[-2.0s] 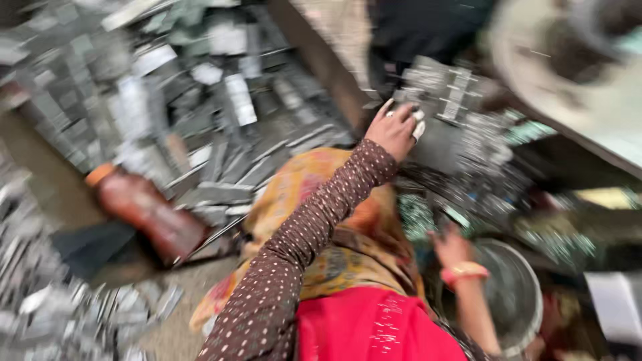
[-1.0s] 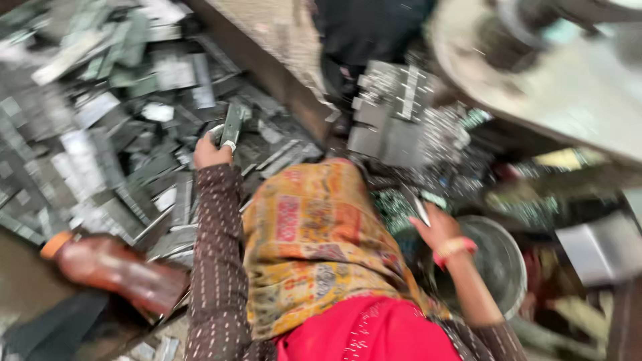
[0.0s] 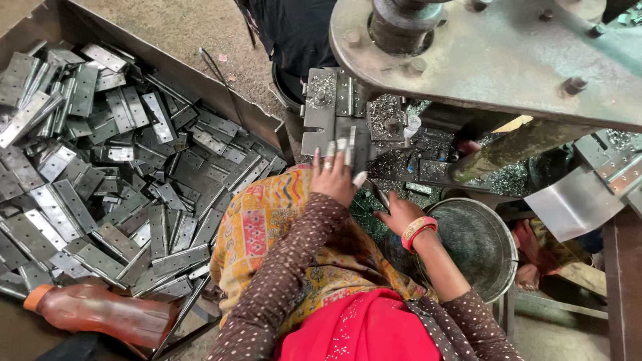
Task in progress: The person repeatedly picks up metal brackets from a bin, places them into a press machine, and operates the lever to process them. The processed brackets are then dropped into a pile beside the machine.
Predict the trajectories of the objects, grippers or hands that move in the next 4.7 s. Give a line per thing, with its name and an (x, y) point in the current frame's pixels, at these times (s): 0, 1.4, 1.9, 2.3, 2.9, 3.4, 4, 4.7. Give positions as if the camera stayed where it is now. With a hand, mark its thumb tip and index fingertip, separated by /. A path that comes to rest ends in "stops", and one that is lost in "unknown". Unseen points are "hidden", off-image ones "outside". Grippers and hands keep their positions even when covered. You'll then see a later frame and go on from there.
metal press lever: (379, 196) (380, 199) (377, 202) (370, 212) (388, 199) (383, 195) (385, 198) (378, 208)
steel hinge bracket: (351, 145) (353, 114) (352, 102) (348, 101) (362, 149) (340, 128) (345, 113) (353, 124)
left hand: (358, 175)/(342, 167) (353, 145)/(349, 141) (352, 141)/(350, 135) (349, 133)/(352, 123) (363, 173)/(361, 163) (365, 135)/(364, 125) (342, 144)/(333, 127) (352, 158)/(347, 151)
right hand: (376, 213)/(392, 202) (382, 216)/(396, 206) (380, 218)/(391, 208) (375, 223)/(383, 219) (392, 189)/(408, 177) (396, 188)/(410, 179) (395, 190)/(407, 180) (373, 220)/(385, 212)

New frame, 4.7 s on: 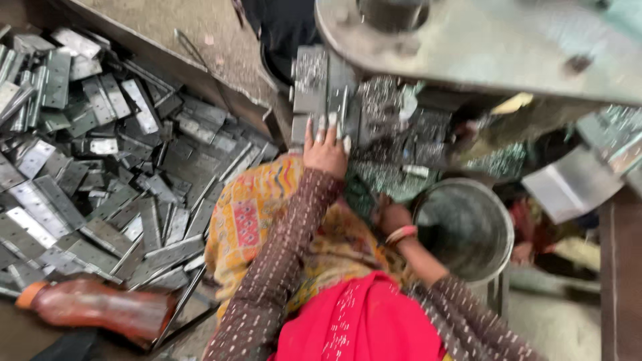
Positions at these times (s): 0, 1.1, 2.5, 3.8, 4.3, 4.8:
metal press lever: (372, 199) (372, 195) (374, 186) (387, 189) stops
steel hinge bracket: (343, 114) (342, 90) (342, 81) stops
steel hinge bracket: hidden hidden hidden hidden (114, 102) (206, 138)
left hand: (343, 150)/(338, 142) (349, 129)/(341, 130) (210, 132)/(205, 121) (167, 124)/(158, 114) (129, 110)/(122, 107) (197, 162)/(195, 147)
right hand: (368, 211)/(380, 202) (371, 209)/(383, 201) (384, 178)/(394, 167) (398, 184)/(407, 174) (400, 188)/(409, 178) (392, 187)/(401, 176)

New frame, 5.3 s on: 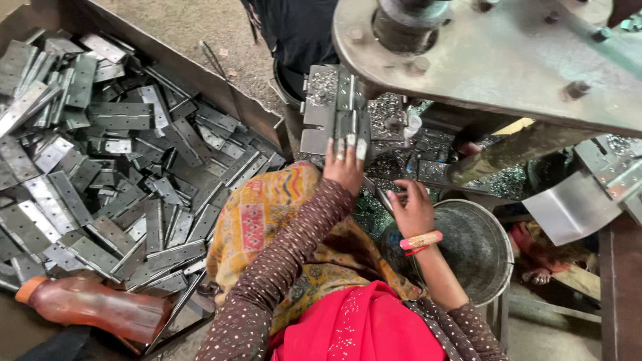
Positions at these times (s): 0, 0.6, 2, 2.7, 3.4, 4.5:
metal press lever: (382, 198) (372, 206) (375, 205) (380, 199) stops
steel hinge bracket: (353, 132) (352, 126) (356, 100) (355, 101) (354, 107) (349, 135)
left hand: (365, 165)/(358, 144) (348, 162)/(341, 159) (358, 140)/(351, 140) (353, 137)/(347, 136) (358, 143)/(350, 141) (362, 160)/(352, 148)
right hand: (389, 194)/(397, 184) (370, 222)/(381, 214) (372, 220)/(385, 211) (377, 217)/(391, 207) (387, 191)/(403, 181) (393, 188)/(403, 179)

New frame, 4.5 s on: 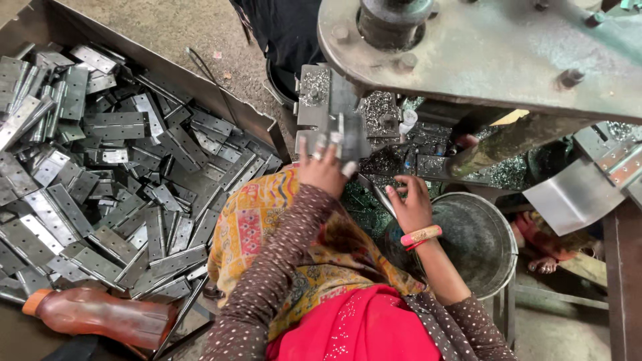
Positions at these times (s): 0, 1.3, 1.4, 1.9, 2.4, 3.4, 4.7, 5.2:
metal press lever: (380, 197) (370, 202) (376, 194) (369, 203) (377, 204) (383, 200) (373, 199) (373, 194)
steel hinge bracket: (342, 135) (343, 116) (344, 114) (342, 106) (339, 86) (343, 90) (343, 90) hidden
steel hinge bracket: hidden hidden hidden hidden hidden (194, 144) (345, 128) (342, 125)
left hand: (355, 161)/(344, 149) (343, 155)/(336, 158) (345, 155)/(339, 153) (347, 148)/(342, 147) (346, 130)/(340, 131) (199, 157)/(186, 152) (345, 156)/(338, 149) (343, 159)/(338, 152)
right hand: (388, 187)/(398, 177) (371, 220)/(385, 208) (373, 215)/(390, 206) (370, 224)/(384, 213) (378, 223)/(387, 216) (379, 217)/(394, 208) (374, 219)/(387, 210) (371, 213)/(386, 204)

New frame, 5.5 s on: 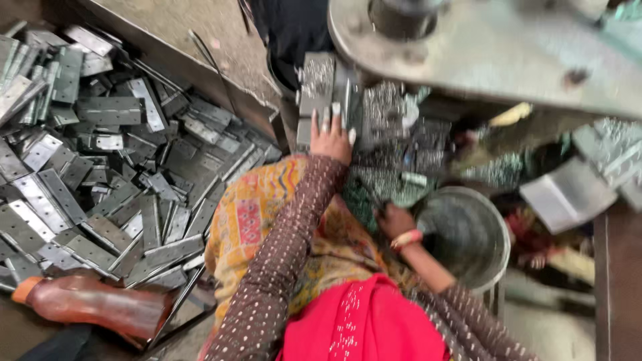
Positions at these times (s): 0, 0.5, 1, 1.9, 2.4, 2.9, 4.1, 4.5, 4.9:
steel hinge bracket: (347, 108) (346, 109) (349, 101) (347, 92) (344, 91) (345, 111) (353, 124) (350, 121) (349, 106)
left hand: (345, 139)/(339, 134) (344, 142)/(339, 138) (347, 144)/(344, 141) (345, 126)/(341, 128) (345, 122)/(337, 126) (346, 162)/(345, 147) (359, 157)/(347, 148) (346, 154)/(340, 153) (352, 132)/(344, 127)
right hand: (372, 214)/(385, 214) (372, 213)/(382, 208) (374, 213)/(389, 205) (370, 218)/(382, 218) (370, 221)/(380, 215) (388, 187)/(402, 177) (393, 186)/(403, 177) (370, 220)/(383, 209) (372, 212)/(383, 205)

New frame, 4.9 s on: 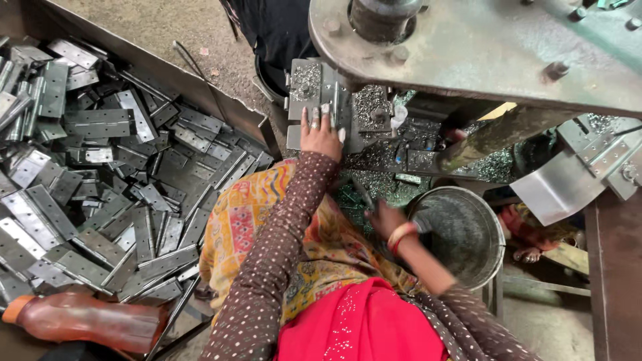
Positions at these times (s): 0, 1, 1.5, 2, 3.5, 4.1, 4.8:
metal press lever: (363, 196) (369, 196) (369, 197) (373, 187) stops
steel hinge bracket: (336, 106) (337, 96) (332, 76) (335, 84) (335, 84) (335, 84) hidden
steel hinge bracket: hidden hidden hidden (129, 220) (315, 135) (337, 120) (335, 107)
left hand: (340, 132)/(332, 128) (338, 139)/(339, 132) (333, 126)/(327, 112) (136, 217)/(131, 218) (310, 159)/(309, 142) (338, 150)/(331, 144) (338, 141)/(330, 140)

